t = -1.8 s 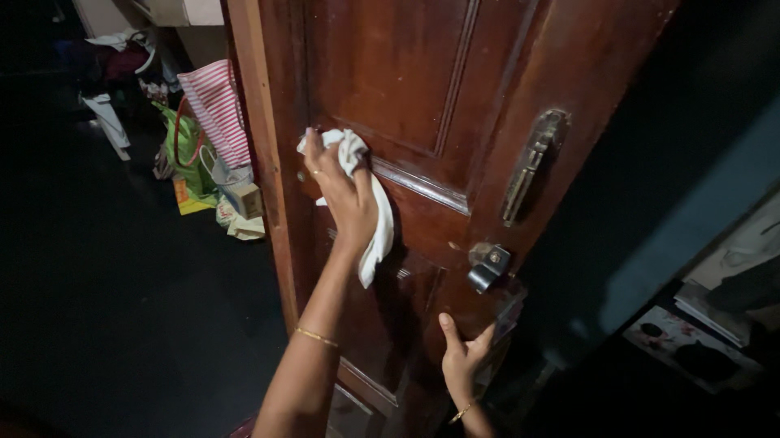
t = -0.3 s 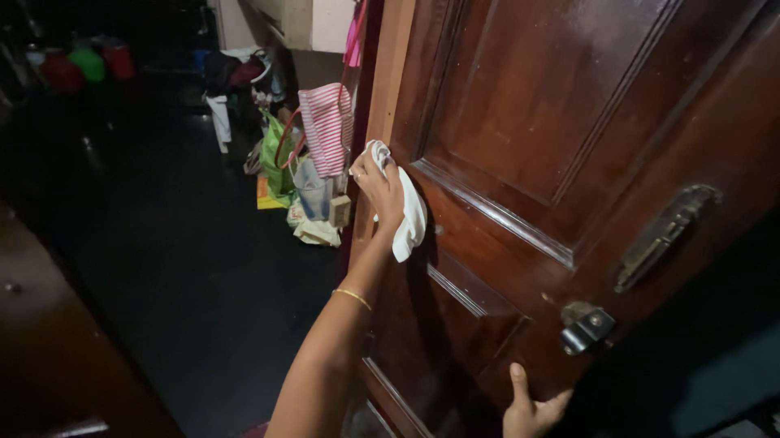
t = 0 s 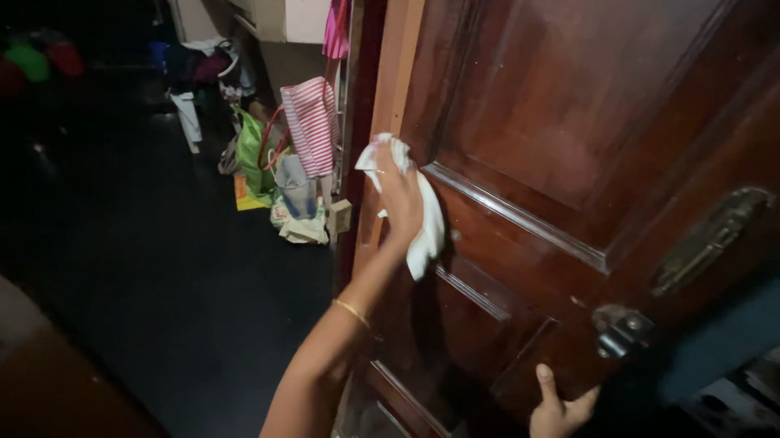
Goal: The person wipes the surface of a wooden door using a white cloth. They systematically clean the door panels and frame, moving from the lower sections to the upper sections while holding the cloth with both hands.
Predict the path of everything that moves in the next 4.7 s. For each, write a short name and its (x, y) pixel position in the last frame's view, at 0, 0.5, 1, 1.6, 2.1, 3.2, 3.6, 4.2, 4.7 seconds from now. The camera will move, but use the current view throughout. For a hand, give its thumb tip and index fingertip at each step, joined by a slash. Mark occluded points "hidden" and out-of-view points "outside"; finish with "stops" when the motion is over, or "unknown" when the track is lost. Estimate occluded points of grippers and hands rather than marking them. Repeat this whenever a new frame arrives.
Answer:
white cloth: (414, 204) (410, 226) (374, 288) (386, 312) (377, 310) (422, 226) (425, 227) (417, 238) (417, 230)
dark wooden panelled door: (506, 249) (503, 265) (492, 254) stops
left hand: (409, 167)/(386, 140) (414, 198)/(421, 169) (401, 237)/(412, 218) (409, 284)/(407, 260) (390, 258)/(392, 250) (365, 251)/(364, 245) (373, 260)/(373, 256) (369, 260)/(370, 257) (367, 262)/(368, 257)
right hand: (543, 360)/(588, 356) (535, 368)/(574, 361) (532, 375)/(592, 402) (426, 251)/(420, 250) (425, 258)/(418, 259) (424, 181)/(425, 163) (429, 186)/(429, 169) (423, 183)/(418, 171) (421, 182)/(413, 170)

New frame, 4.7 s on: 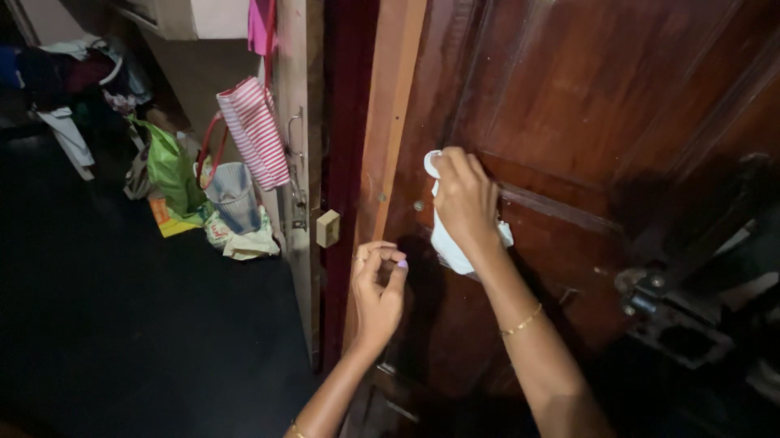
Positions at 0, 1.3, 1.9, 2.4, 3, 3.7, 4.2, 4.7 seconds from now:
white cloth: (451, 225) (479, 234) (605, 268) (617, 278) (620, 300) (609, 327) (605, 300) (607, 280)
left hand: (401, 268)/(402, 263) (380, 281)/(382, 275) (415, 284)/(419, 280) (436, 291)/(439, 285) (443, 298)/(446, 293) (440, 300)/(445, 294) (441, 301)/(445, 296) (432, 305)/(435, 300)
right hand: (447, 173)/(436, 161) (470, 188)/(454, 174) (634, 227)/(629, 210) (637, 244)/(639, 217) (638, 246)/(638, 223) (627, 268)/(629, 243) (643, 253)/(646, 226) (647, 256)/(648, 234)

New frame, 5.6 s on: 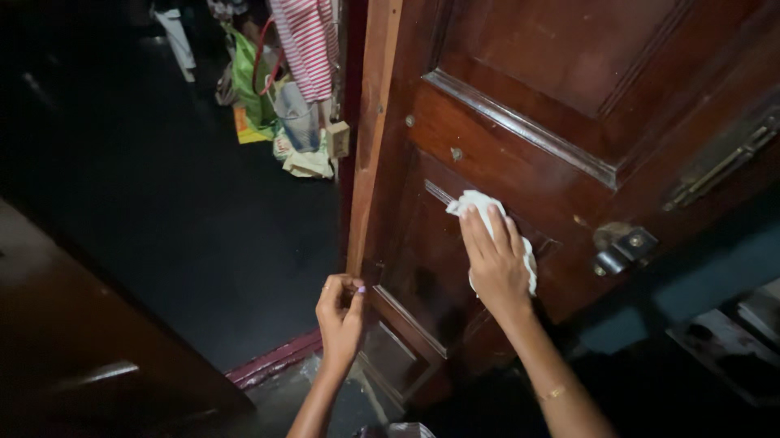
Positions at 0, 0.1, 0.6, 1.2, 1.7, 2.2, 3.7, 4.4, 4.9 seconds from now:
white cloth: (491, 231) (479, 222) (438, 188) (428, 224) (384, 324) (380, 333) (402, 290) (431, 241) (423, 196)
left hand: (359, 288)/(357, 286) (362, 299)/(360, 298) (343, 317)/(341, 314) (327, 327)/(327, 322) (389, 316)/(383, 295) (381, 329)/(377, 314) (401, 291)/(399, 280) (432, 243)/(422, 214) (423, 195)/(410, 164)
right hand: (481, 245)/(467, 215) (461, 224)/(451, 196) (412, 190)/(403, 165) (417, 227)/(400, 212) (395, 306)/(387, 285) (472, 253)/(488, 230) (497, 258)/(511, 237) (515, 197)/(533, 175) (574, 125)/(662, 62)

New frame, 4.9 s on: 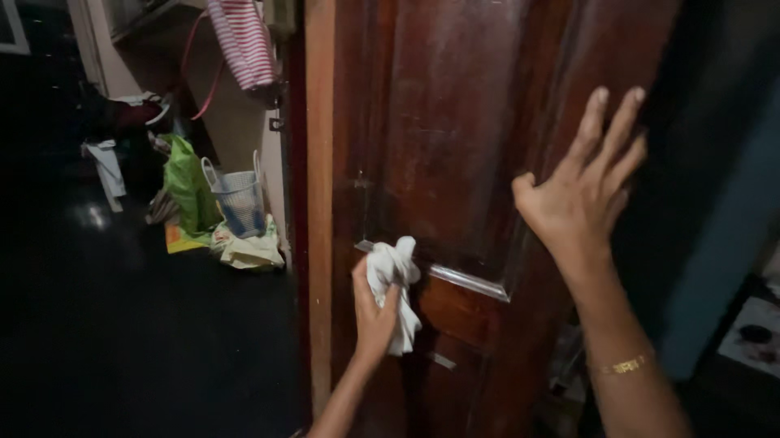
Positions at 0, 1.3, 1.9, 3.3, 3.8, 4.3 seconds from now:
white cloth: (395, 286) (400, 79) (372, 70) (495, 222) (524, 98) (532, 169)
left hand: (394, 285)/(373, 253) (408, 93)/(423, 37) (422, 89)/(443, 43) (504, 251)/(557, 261) (594, 117)/(627, 99) (538, 204)/(590, 197)
right hand: (534, 175)/(598, 95) (518, 205)/(539, 160) (516, 207)/(536, 160) (550, 253)/(610, 205) (558, 250)/(617, 207) (534, 248)/(574, 207)

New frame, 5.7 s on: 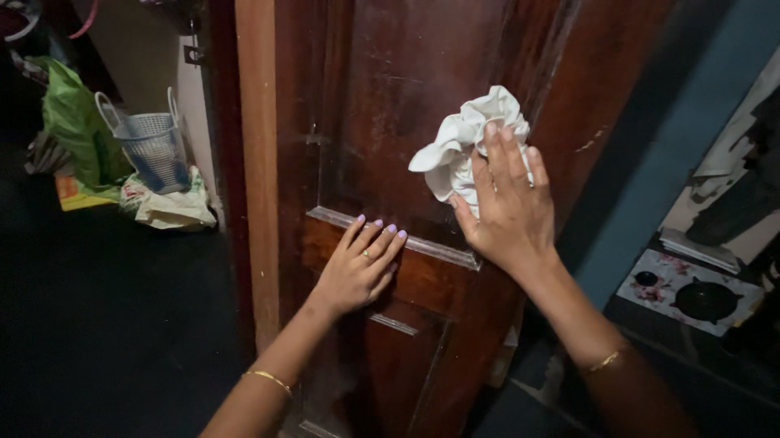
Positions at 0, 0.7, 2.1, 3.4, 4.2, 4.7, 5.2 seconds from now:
white cloth: (473, 146) (442, 34) (344, 236) (257, 238) (303, 212) (296, 160) (301, 181)
left hand: (394, 268)/(405, 235) (395, 264)/(392, 236) (333, 313)/(338, 271) (299, 410)/(278, 373) (354, 403)/(337, 357) stops
right hand: (456, 196)/(473, 150) (423, 107)/(432, 69) (358, 258)/(337, 235) (287, 258)/(265, 244) (325, 238)/(306, 214) (321, 173)/(286, 162) unknown

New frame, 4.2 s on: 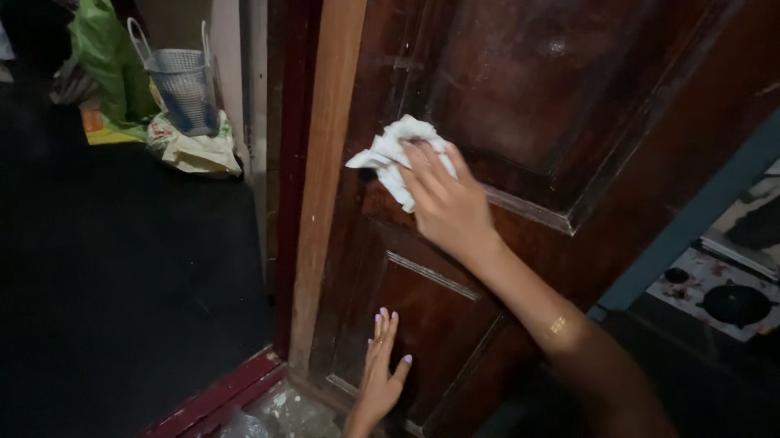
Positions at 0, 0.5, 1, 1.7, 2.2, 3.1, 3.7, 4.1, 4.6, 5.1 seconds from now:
white cloth: (402, 158) (404, 98) (406, 123) (407, 155) (484, 206) (459, 266) (441, 271) (461, 283) (478, 278) (661, 78)
right hand: (421, 190)/(406, 161) (429, 116)/(393, 98) unknown

